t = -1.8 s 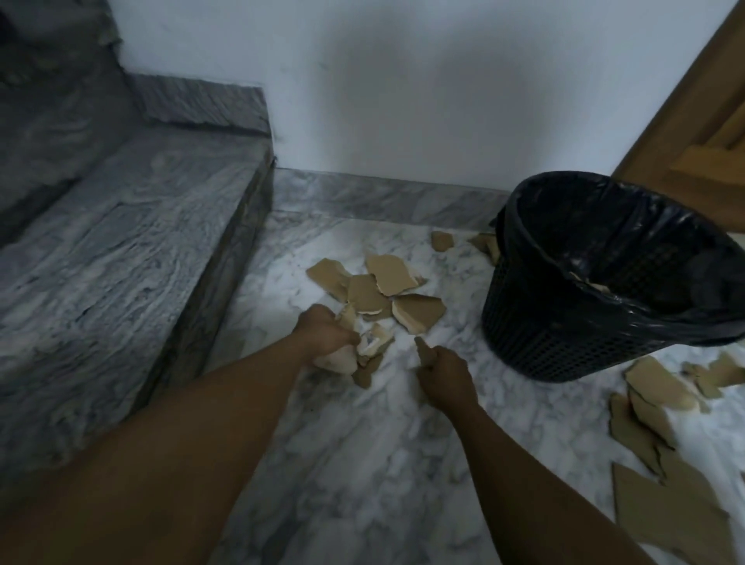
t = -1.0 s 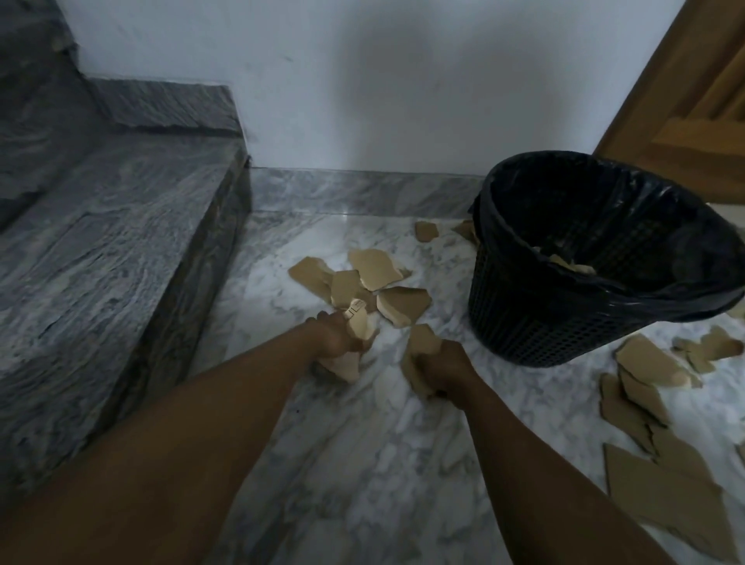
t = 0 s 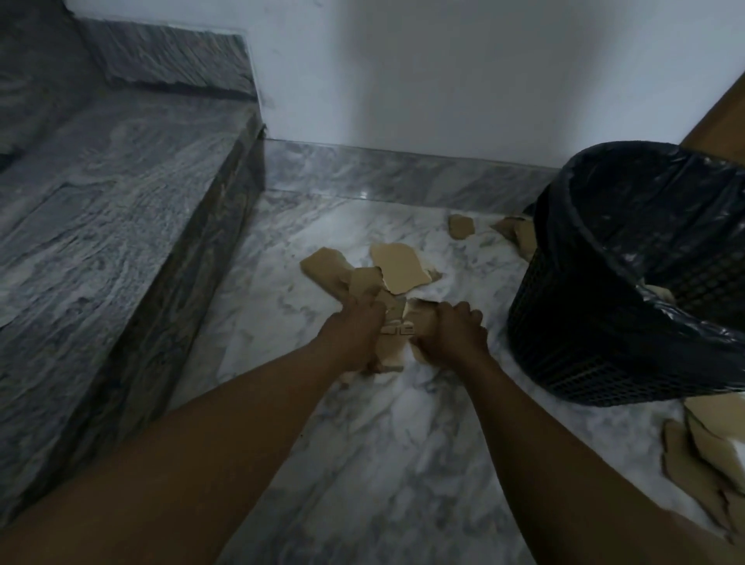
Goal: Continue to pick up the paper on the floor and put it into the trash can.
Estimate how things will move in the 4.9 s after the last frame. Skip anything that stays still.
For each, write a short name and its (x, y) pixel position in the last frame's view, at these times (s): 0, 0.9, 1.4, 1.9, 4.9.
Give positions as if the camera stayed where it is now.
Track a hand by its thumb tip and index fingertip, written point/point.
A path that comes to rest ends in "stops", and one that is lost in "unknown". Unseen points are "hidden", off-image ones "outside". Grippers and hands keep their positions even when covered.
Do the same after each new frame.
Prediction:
bunch of brown and cream cardboard scraps: (384, 347) (398, 409) (327, 366) (343, 353) outside
bunch of brown cardboard scraps: (421, 326) (468, 400) (424, 417) (417, 433) outside
left hand: (370, 361)/(374, 316) (393, 427)/(391, 331) (346, 366)/(329, 342) (363, 346)/(338, 335) outside/(727, 538)
right hand: (411, 334)/(438, 312) (446, 405)/(488, 371) (415, 402)/(426, 387) (403, 436)/(422, 410) outside

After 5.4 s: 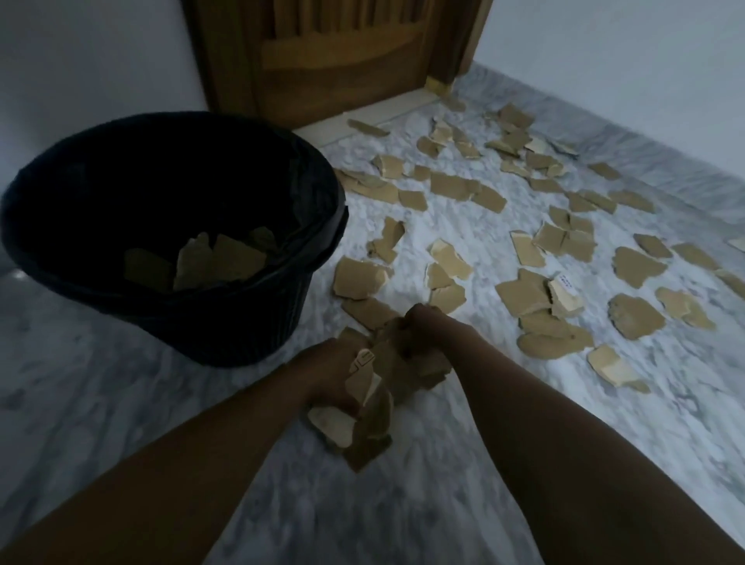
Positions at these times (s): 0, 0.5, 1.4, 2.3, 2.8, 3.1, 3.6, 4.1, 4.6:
bunch of brown and cream cardboard scraps: (355, 410) (359, 409) (372, 357) (386, 311) (390, 330) (385, 320) (386, 324) (388, 325) (404, 323)
bunch of brown cardboard scraps: (413, 355) (417, 354) (440, 357) (452, 345) (454, 332) (446, 322) (440, 322) (436, 321) (454, 327)
left hand: (360, 412)/(360, 373) (365, 411)/(350, 360) (381, 366)/(365, 346) (402, 309)/(365, 274) (402, 339)/(387, 262) (413, 326)/(374, 283) (398, 324)/(367, 277) (397, 326)/(368, 288) (416, 328)/(386, 301)
right hand: (402, 334)/(409, 327) (416, 335)/(419, 320) (441, 339)/(446, 339) (447, 323)/(447, 310) (453, 304)/(455, 306) (440, 310)/(434, 299) (439, 312)/(437, 300) (434, 297)/(436, 285) (454, 305)/(455, 303)

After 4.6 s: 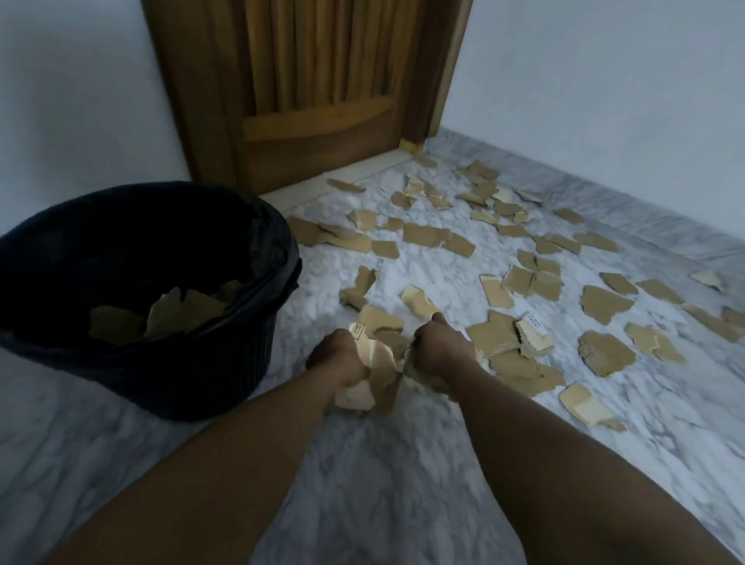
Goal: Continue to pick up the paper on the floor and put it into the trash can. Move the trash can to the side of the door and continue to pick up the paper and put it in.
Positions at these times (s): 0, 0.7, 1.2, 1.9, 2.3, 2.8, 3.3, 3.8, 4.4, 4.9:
black trash can with bag liner: (157, 297) (157, 297) (157, 297) (157, 297) (183, 307) (290, 135) (362, 49) (334, 116) (315, 150) (313, 155)
bunch of brown and cream cardboard scraps: (372, 368) (104, 74) (70, 163) (116, 318) (116, 318) hidden hidden hidden hidden hidden
bunch of brown cardboard scraps: (421, 370) (252, 145) (183, 218) (172, 306) (172, 306) hidden hidden hidden hidden hidden
left hand: (380, 373)/(352, 347) (127, 96)/(75, 50) (49, 159)/(34, 142) (40, 224)/(19, 206) (4, 284)/outside (151, 78)/(143, 89) (295, 110)/(293, 107) (297, 165)/(286, 157) (291, 142)/(280, 145) (284, 215)/(268, 216)
right hand: (416, 348)/(419, 347) (201, 108)/(232, 105) (155, 169)/(168, 180) (146, 214)/(193, 186) (274, 281)/(267, 291) (364, 86)/(349, 79) (439, 71)/(448, 68) (388, 160)/(398, 139) (363, 150)/(363, 152) (321, 209)/(320, 211)

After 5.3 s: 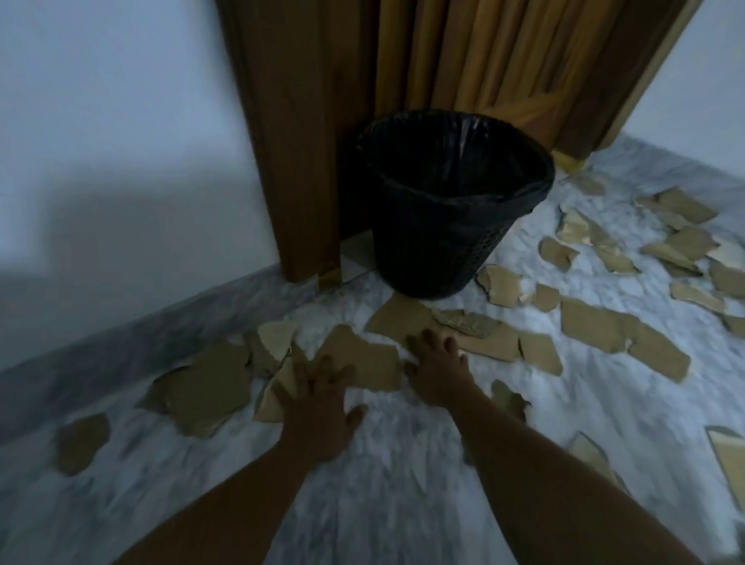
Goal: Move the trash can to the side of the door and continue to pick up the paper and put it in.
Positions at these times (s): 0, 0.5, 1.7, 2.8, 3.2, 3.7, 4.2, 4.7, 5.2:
bunch of tan cardboard scraps: (279, 390) (295, 411) (321, 394) (288, 366) (238, 370) (285, 384) (173, 394) (143, 423) (153, 417)
stack of large brown cardboard pieces: (402, 319) (381, 421) (379, 423) (397, 465) (347, 372) (362, 415) (275, 414) (214, 442) (224, 438)
left hand: (370, 401)/(351, 362) (352, 504)/(332, 490) (325, 413)/(295, 382) (292, 381)/(277, 347) (240, 388)/(213, 353) (280, 400)/(267, 403) (143, 410)/(128, 364) (132, 423)/(94, 403) (135, 437)/(112, 414)
right hand: (404, 360)/(409, 335) (369, 459)/(393, 433) (373, 410)/(404, 414) (393, 464)/(425, 415) (345, 367)/(381, 340) (356, 406)/(400, 380) (252, 398)/(303, 366) (220, 462)/(234, 408) (222, 453)/(233, 390)

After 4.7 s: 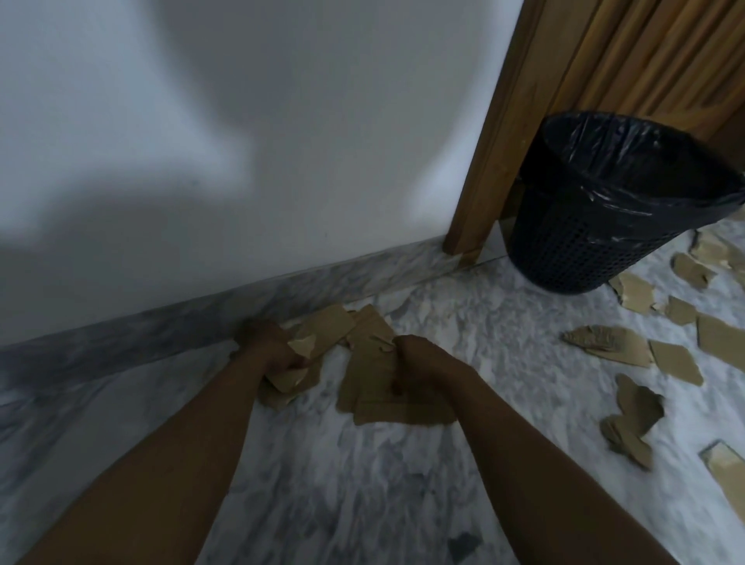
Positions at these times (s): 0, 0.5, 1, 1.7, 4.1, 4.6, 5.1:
bunch of tan cardboard scraps: (305, 352) (310, 349) (391, 344) (475, 378) (622, 360) (609, 356) (563, 324)
stack of large brown cardboard pieces: (387, 375) (390, 374) (475, 403) (610, 438) hidden (694, 464) (660, 374)
left hand: (322, 346)/(282, 326) (321, 358)/(292, 339) (409, 351)/(374, 340) (457, 376)/(446, 348) (627, 366)/(609, 329) (609, 367)/(588, 344) (570, 328)/(547, 310)
right hand: (392, 392)/(396, 353) (390, 386)/(391, 339) (480, 407)/(492, 376) (628, 426)/(643, 433) unknown

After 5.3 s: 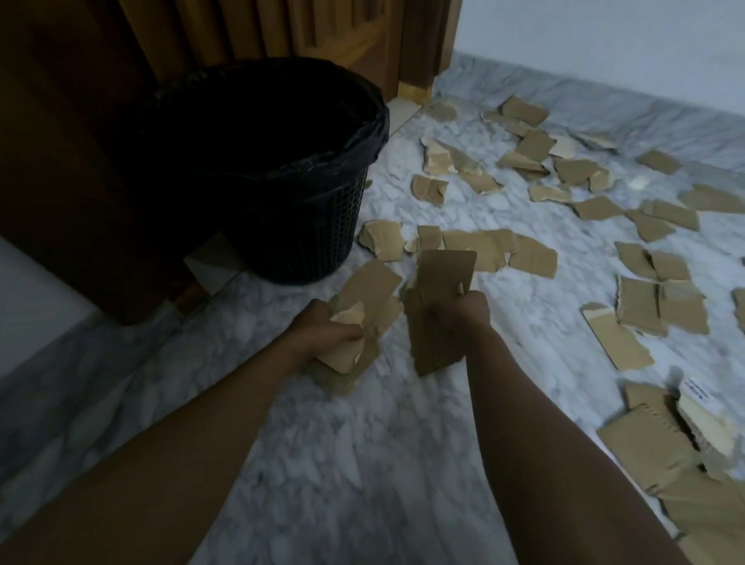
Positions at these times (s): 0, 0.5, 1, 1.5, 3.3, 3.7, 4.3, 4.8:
black trash can with bag liner: (274, 167) (274, 167) (274, 167) (274, 167) hidden (528, 11) (442, 4) (378, 53)
bunch of tan cardboard scraps: (355, 326) (372, 332) (409, 266) outside (405, 48) stops
stack of large brown cardboard pieces: (438, 309) (443, 328) (480, 288) outside outside stops
left hand: (364, 328)/(341, 311) (385, 348)/(345, 313) (418, 285)/(393, 267) outside unknown
right hand: (431, 301)/(448, 308) (431, 314)/(448, 319) (475, 273)/(483, 285) outside unknown

